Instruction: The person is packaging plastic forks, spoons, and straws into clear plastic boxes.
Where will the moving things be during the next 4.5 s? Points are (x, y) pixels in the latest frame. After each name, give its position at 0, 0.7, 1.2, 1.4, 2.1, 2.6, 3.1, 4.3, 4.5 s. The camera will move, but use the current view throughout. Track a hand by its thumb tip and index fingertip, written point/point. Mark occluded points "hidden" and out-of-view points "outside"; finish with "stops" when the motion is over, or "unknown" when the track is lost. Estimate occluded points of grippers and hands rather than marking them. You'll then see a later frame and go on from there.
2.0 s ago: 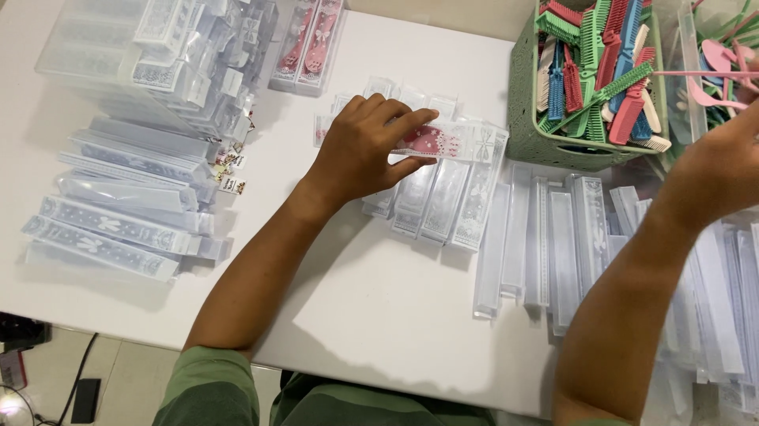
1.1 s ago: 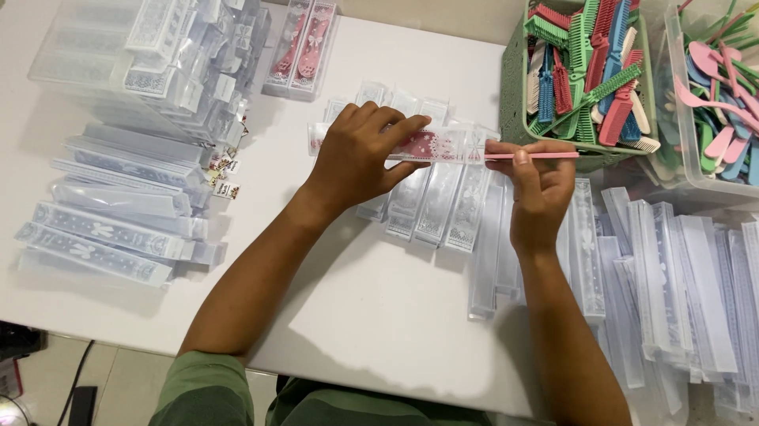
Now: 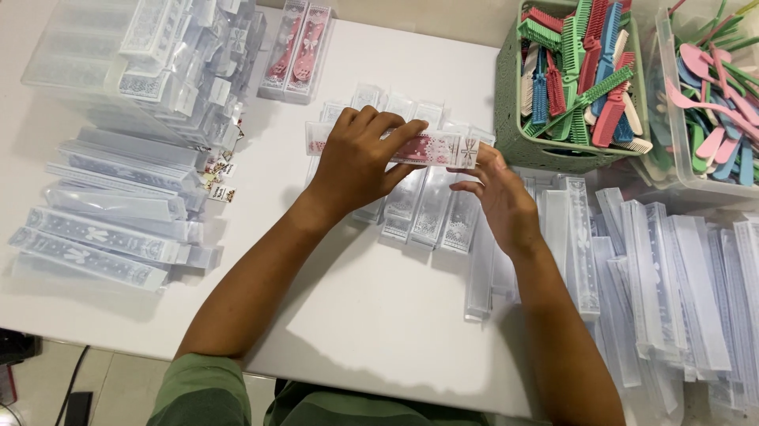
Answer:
clear printed plastic box with pink cutlery: (394, 146) (389, 145) (392, 139) (394, 141) (392, 145) (395, 150) (396, 149) (410, 157) (409, 156)
thin pink plastic straw: hidden hidden hidden (592, 118) (507, 157) (460, 162) hidden hidden hidden
left hand: (418, 165)/(422, 126) (414, 164)/(417, 121) (417, 159)/(417, 115) (421, 163)/(421, 119) (419, 163)/(422, 122) (419, 168)/(423, 127) (419, 167)/(424, 127) (431, 180)/(437, 135) (430, 179)/(435, 132)

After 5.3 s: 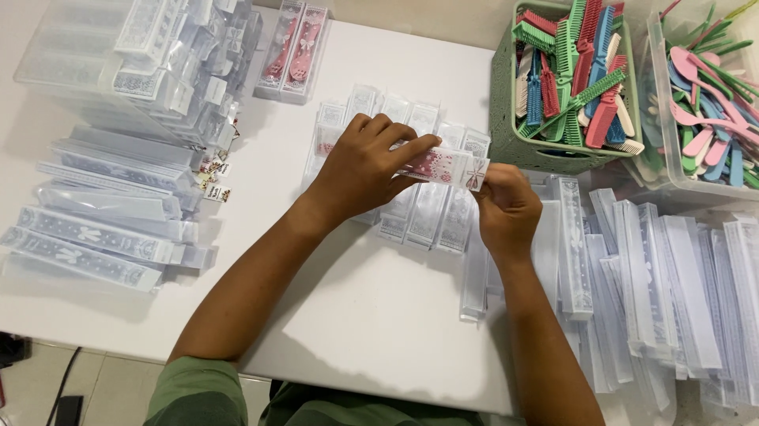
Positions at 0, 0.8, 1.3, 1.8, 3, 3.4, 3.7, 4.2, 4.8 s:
clear printed plastic box with pink cutlery: (406, 160) (448, 92) (433, 61) (323, 51) (327, 49) (330, 48) (323, 45) (326, 49) (330, 42)
left hand: (425, 182)/(435, 140) (435, 166)/(448, 128) (403, 149)/(415, 125) (318, 102)/(318, 90) (304, 103)/(321, 79) (310, 108)/(324, 83) (308, 103)/(321, 81) (303, 109)/(320, 77) (342, 66)/(325, 44)
right hand: (475, 182)/(481, 174) (472, 177)/(479, 160) (446, 177)/(449, 152) (430, 201)/(432, 168) stops

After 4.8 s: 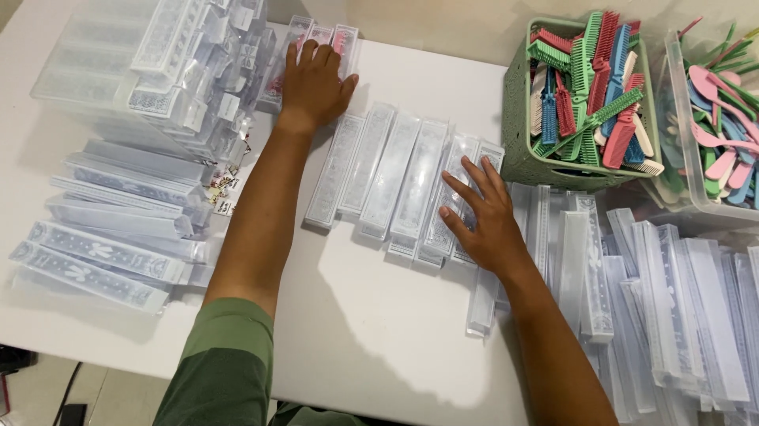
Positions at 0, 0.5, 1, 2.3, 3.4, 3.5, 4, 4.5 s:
clear printed plastic box with pink cutlery: (340, 57) (340, 58) (338, 64) (346, 75) stops
clear printed plastic box: (479, 204) (479, 204) (479, 204) (433, 166) (454, 159) (461, 168) (405, 273) (397, 346)
left hand: (352, 80)/(335, 59) (337, 81)/(332, 56) (345, 103)/(327, 77) (400, 172)/(432, 144) (435, 177)/(461, 123) (454, 185)/(466, 127) (466, 169)/(441, 170) (428, 359)/(398, 299)
right hand: (440, 213)/(442, 180) (441, 213)/(444, 180) (442, 213)/(445, 180) (495, 186)/(507, 162) (508, 185)/(507, 160) (519, 181)/(515, 159) (517, 188)/(510, 160) (451, 264)/(451, 217)

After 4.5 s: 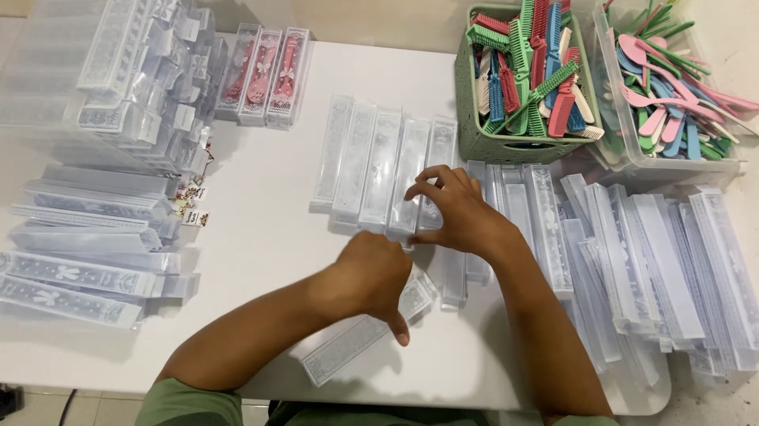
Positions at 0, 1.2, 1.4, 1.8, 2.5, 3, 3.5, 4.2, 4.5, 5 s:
clear printed plastic box: (368, 329) (370, 149) (375, 142) (383, 138) (384, 147) (386, 145) (386, 136) stops
pink plastic fork: hidden hidden hidden hidden hidden hidden hidden (590, 110) (553, 134) (420, 143)
left hand: (401, 339)/(368, 287) (393, 168)/(407, 125) (404, 165)/(413, 124) (394, 153)/(368, 143) (395, 170)/(366, 150) (399, 171)/(366, 148) (400, 164)/(364, 144) (393, 163)/(362, 139) (391, 163)/(362, 138) (395, 163)/(368, 141)
right hand: (416, 248)/(411, 203) (461, 152)/(448, 139) (453, 155)/(455, 148) (445, 159)/(458, 157) (461, 154)/(448, 135) (447, 154)/(458, 159) (634, 108)/(628, 71) (672, 83)/(637, 41) (599, 111)/(608, 111) (501, 131)/(508, 130)

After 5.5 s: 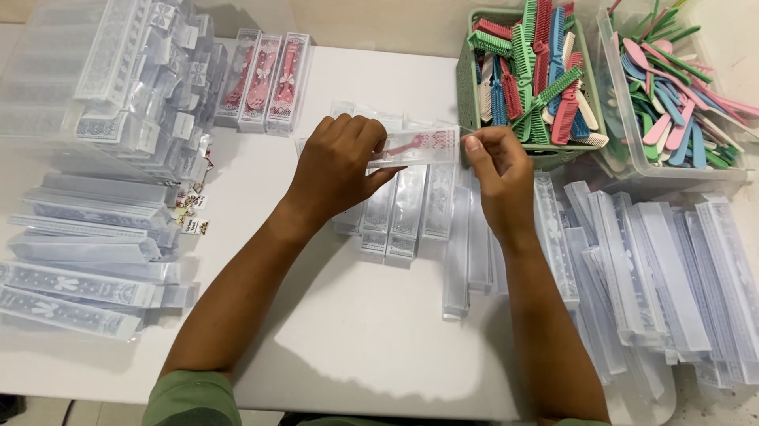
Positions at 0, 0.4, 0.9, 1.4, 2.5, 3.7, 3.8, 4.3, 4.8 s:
pink plastic spoon: (663, 75) (663, 75) (663, 75) (660, 55) (687, 13) (526, 144) (528, 143) (498, 148) (439, 144)
left hand: (402, 169)/(376, 147) (401, 167)/(377, 143) (396, 159)/(378, 118) (396, 161)/(379, 119) (398, 164)/(383, 124) (401, 166)/(386, 125) (401, 166)/(385, 126) (404, 170)/(390, 131) (406, 169)/(392, 130)
right hand: (475, 138)/(476, 136) (470, 143)/(463, 137) (659, 59)/(659, 49) (647, 72)/(643, 67) (679, 20)/outside (583, 125)/(589, 127) (583, 126)/(590, 127) (547, 133)/(555, 142) (512, 134)/(497, 132)

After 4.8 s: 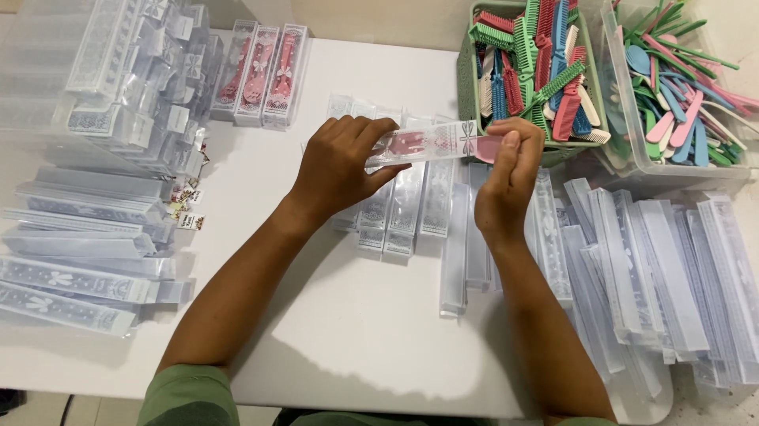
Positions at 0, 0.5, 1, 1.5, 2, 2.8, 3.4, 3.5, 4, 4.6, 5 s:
pink plastic spoon: (436, 148) (402, 148) (382, 148) (378, 150) (374, 153) (365, 142) (361, 141) (359, 141) (367, 144) stops
thin pink plastic straw: hidden hidden hidden hidden hidden hidden hidden hidden hidden (583, 84) (524, 123)
left hand: (404, 168)/(391, 128) (400, 167)/(386, 126) (403, 167)/(389, 124) (406, 177)/(399, 124) (398, 179)/(398, 129) (390, 162)/(385, 115) (392, 160)/(383, 112) (392, 160)/(382, 113) (394, 164)/(388, 117) (392, 165)/(385, 122) (391, 163)/(381, 121)
right hand: (512, 135)/(497, 132) (472, 146)/(478, 138) (465, 150)/(461, 129) (469, 163)/(464, 135) (455, 166)/(464, 133) (654, 76)/(668, 72) (657, 77)/(687, 72) (657, 73)/(686, 72) (657, 85)/(677, 69) (576, 80)/(586, 76) (520, 117)/(521, 112)

